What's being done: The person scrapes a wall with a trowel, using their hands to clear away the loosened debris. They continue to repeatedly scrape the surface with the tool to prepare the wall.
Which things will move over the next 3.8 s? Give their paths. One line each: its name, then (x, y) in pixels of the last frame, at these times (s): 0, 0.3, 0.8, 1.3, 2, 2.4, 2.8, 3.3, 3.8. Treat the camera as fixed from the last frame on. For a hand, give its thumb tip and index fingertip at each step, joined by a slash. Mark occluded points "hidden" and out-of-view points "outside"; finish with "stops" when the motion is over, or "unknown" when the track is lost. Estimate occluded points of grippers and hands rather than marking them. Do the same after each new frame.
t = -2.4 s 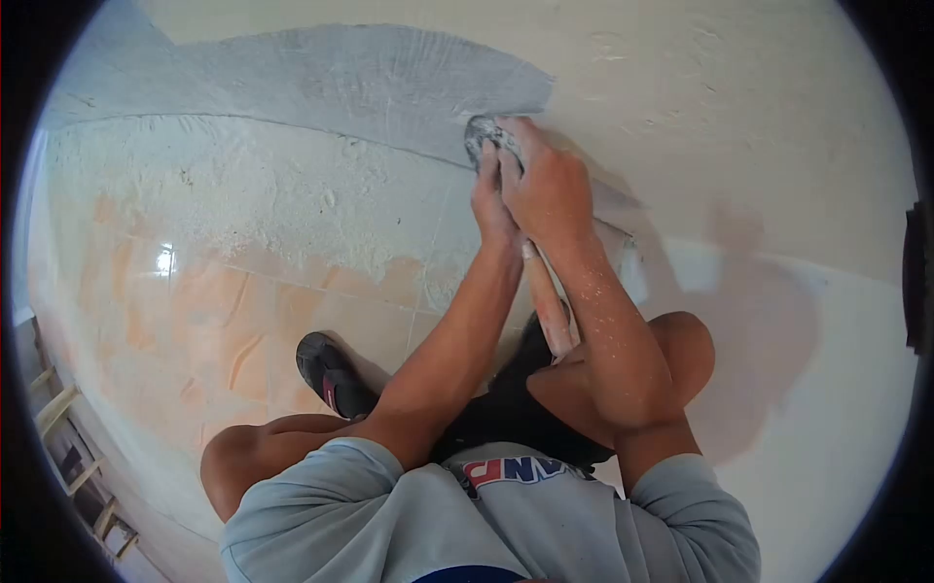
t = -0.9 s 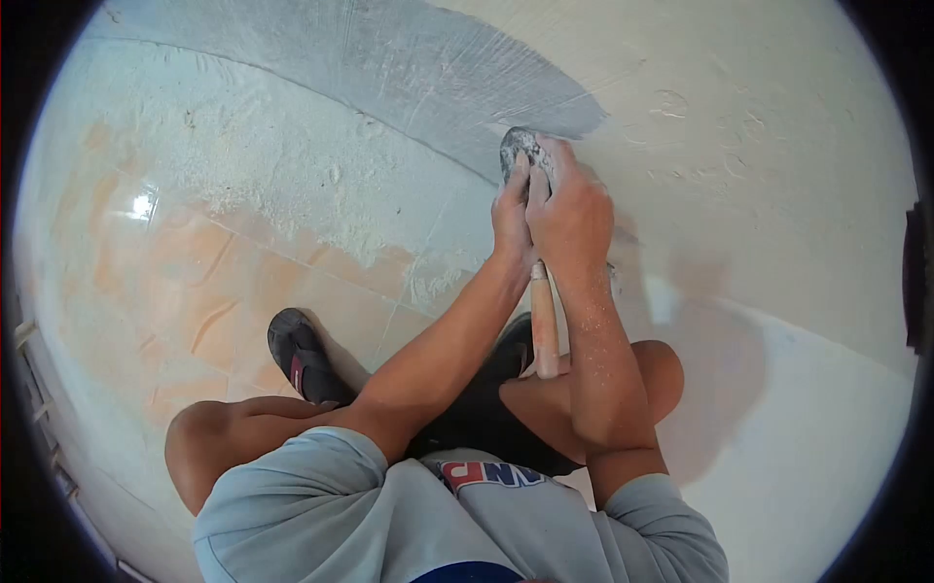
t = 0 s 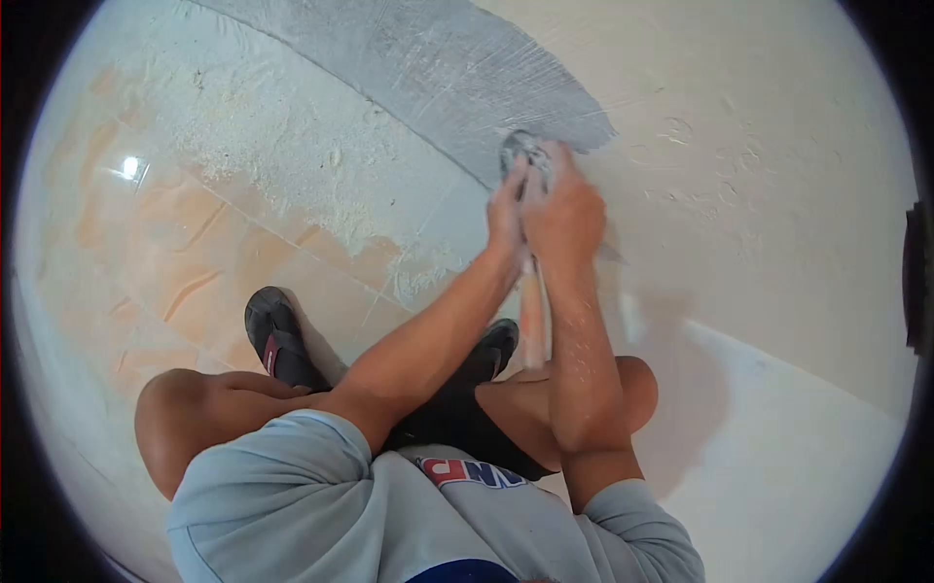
left hand: (517, 161)/(539, 167) (523, 161)/(541, 166) (522, 160)/(548, 160) (506, 163)/(533, 164) (511, 161)/(531, 153) (524, 162)/(556, 172) (523, 158)/(562, 170) (504, 158)/(543, 170) (508, 159)/(546, 168)
right hand: (528, 170)/(538, 146) (537, 176)/(547, 150) (542, 175)/(553, 156) (539, 174)/(549, 160) (529, 167)/(541, 152) (545, 188)/(564, 184) (537, 183)/(553, 179) (520, 173)/(533, 170) (525, 177)/(539, 174)

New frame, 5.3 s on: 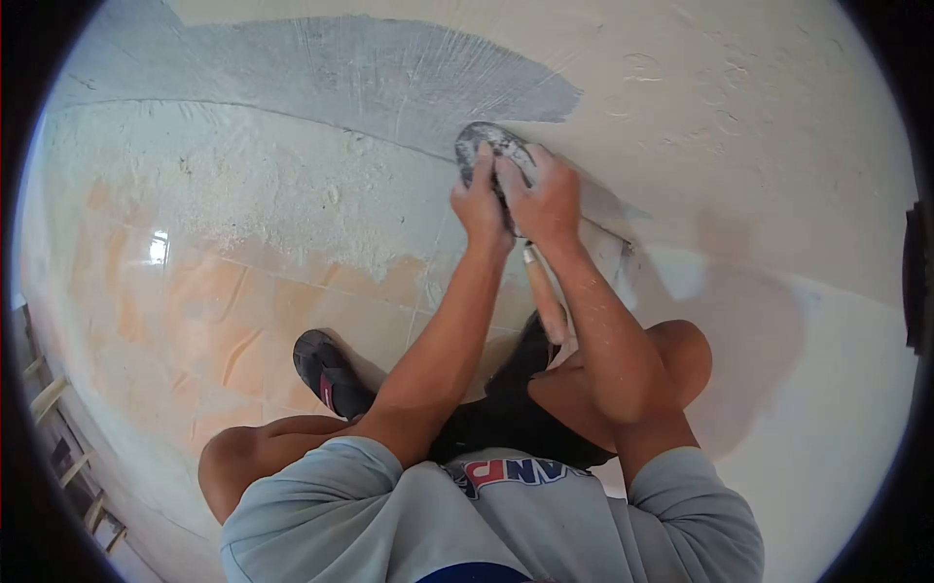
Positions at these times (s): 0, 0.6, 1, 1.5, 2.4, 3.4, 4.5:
left hand: (482, 149)/(493, 154) (482, 149)/(484, 163) (479, 151)/(479, 166) (476, 145)/(475, 162) (478, 147)/(489, 157) (478, 142)/(497, 149) (465, 146)/(491, 158)

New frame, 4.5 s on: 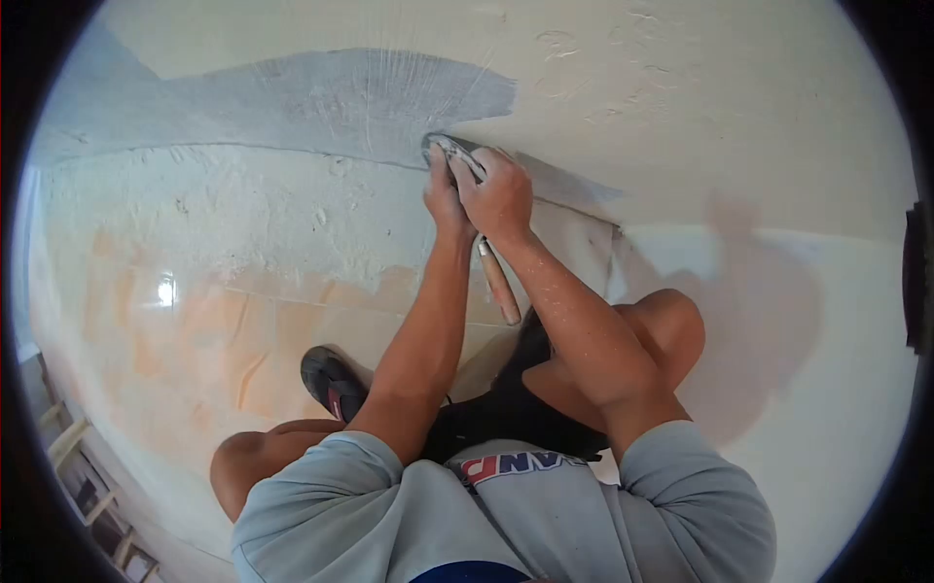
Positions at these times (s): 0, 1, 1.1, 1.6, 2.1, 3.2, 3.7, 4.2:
metal trowel with wooden handle: (467, 207) (534, 205) (519, 213) (506, 204) (499, 201) (497, 205) (488, 204) (479, 205)
left hand: (431, 151)/(458, 158) (508, 155)/(548, 158) (493, 153)/(532, 159) (483, 168)/(516, 163) (506, 172)/(529, 172) (525, 153)/(514, 145) (507, 158)/(502, 150) (496, 160)/(499, 151)
right hand: (456, 160)/(475, 170) (522, 167)/(517, 141) (505, 175)/(500, 152) (469, 159)/(479, 155) (468, 155)/(479, 153) (475, 167)/(477, 155) (460, 162)/(467, 152) (465, 169)/(463, 159)

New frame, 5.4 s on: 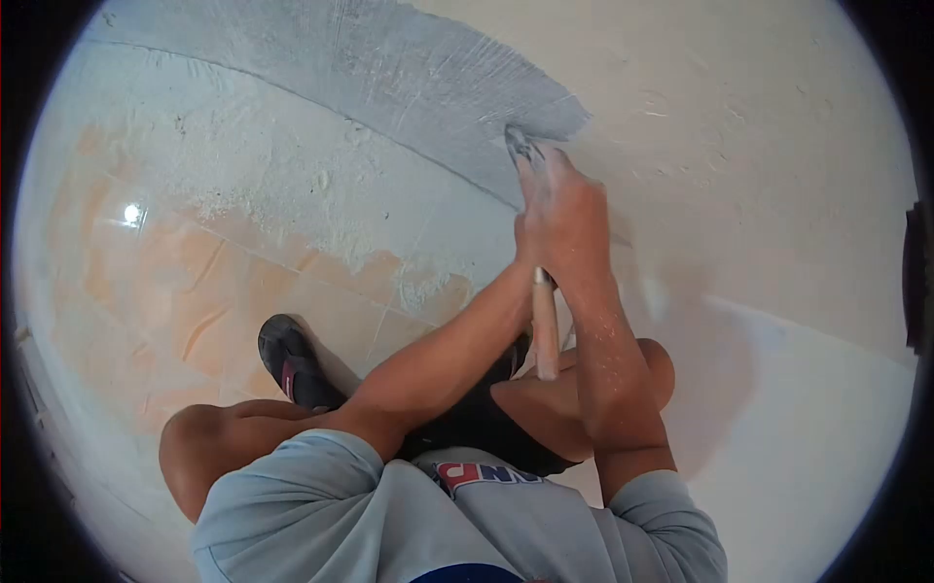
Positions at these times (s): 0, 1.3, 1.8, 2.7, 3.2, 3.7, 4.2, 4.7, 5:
metal trowel with wooden handle: (534, 224) (736, 279) (736, 280) (710, 284) (725, 271) (626, 261) (739, 289) (765, 292) (776, 298)
left hand: (528, 197)/(546, 191) (553, 141)/(524, 104) (524, 101)/(479, 56) outside (638, 322)/(631, 315) (574, 238)/(557, 205) (741, 251)/(728, 214) (767, 248)/(757, 235) (786, 255)/(771, 241)
right hand: (530, 168)/(537, 158) (754, 264)/(769, 231) (752, 282)/(766, 246) (730, 270)/(742, 233) (720, 246)/(714, 230) (721, 249)/(709, 236) (774, 265)/(769, 246) (788, 274)/(794, 255) (798, 276)/(804, 251)

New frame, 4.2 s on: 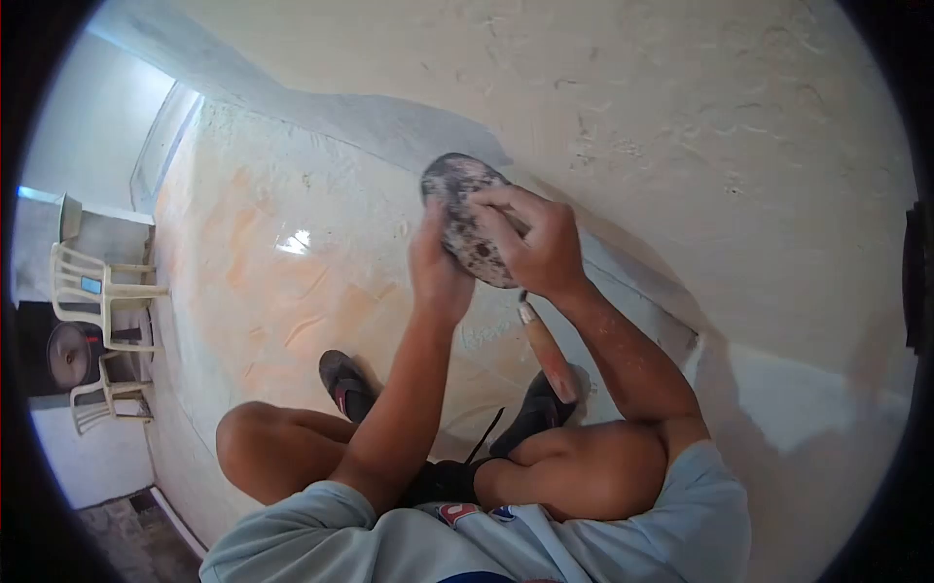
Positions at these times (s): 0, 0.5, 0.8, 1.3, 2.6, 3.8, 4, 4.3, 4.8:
metal trowel with wooden handle: (489, 245) (541, 250) (537, 249) (539, 248) (549, 253) (535, 251) (534, 252) (538, 251) (526, 248)
left hand: (425, 206)/(460, 190) (532, 205)/(551, 201) (527, 200)/(547, 197) (530, 198)/(554, 198) (537, 208)/(571, 215) (516, 186)/(578, 218) (516, 187)/(580, 218) (514, 188)/(580, 221) (505, 185)/(566, 213)
right hand: (487, 210)/(481, 197) (546, 219)/(537, 195) (537, 213)/(527, 184) (536, 213)/(527, 181) (540, 217)/(519, 192) (517, 207)/(505, 159) (520, 210)/(512, 164) (525, 217)/(519, 174) (513, 204)/(510, 167)

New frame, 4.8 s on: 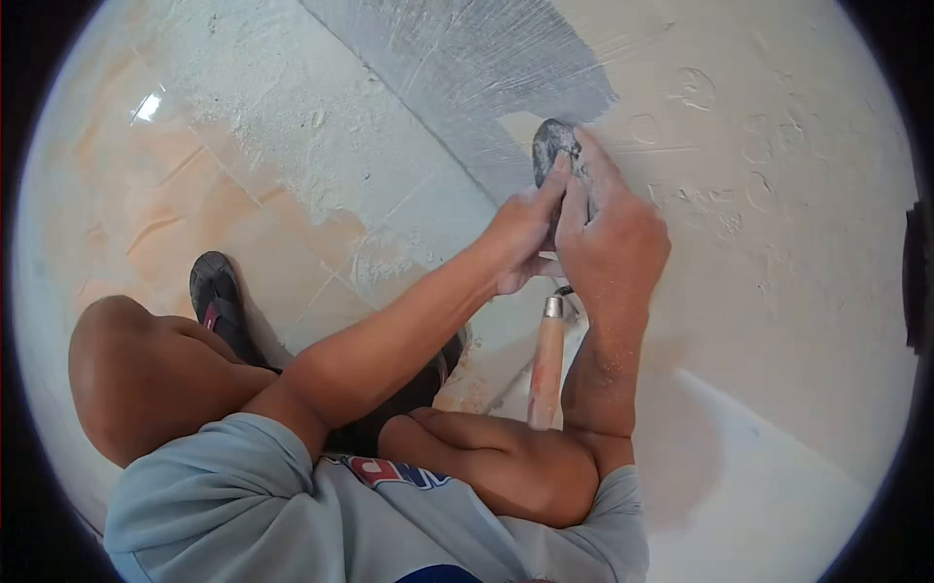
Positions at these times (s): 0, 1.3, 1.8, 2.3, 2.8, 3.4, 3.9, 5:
metal trowel with wooden handle: (558, 230) (555, 239) (533, 222) (546, 229) (544, 227) (571, 242) (587, 255) (594, 261)
left hand: (564, 155)/(591, 206) (557, 165)/(566, 206) (538, 152)/(553, 193) (546, 162)/(557, 203) (543, 160)/(560, 201) (572, 180)/(587, 209) (588, 192)/(595, 219) (589, 190)/(599, 222)
right hand: (579, 188)/(585, 144) (578, 182)/(570, 164) (559, 172)/(551, 154) (570, 174)/(560, 157) (562, 173)/(553, 157) (604, 213)/(618, 154) (614, 228)/(612, 206) (621, 229)/(616, 213)

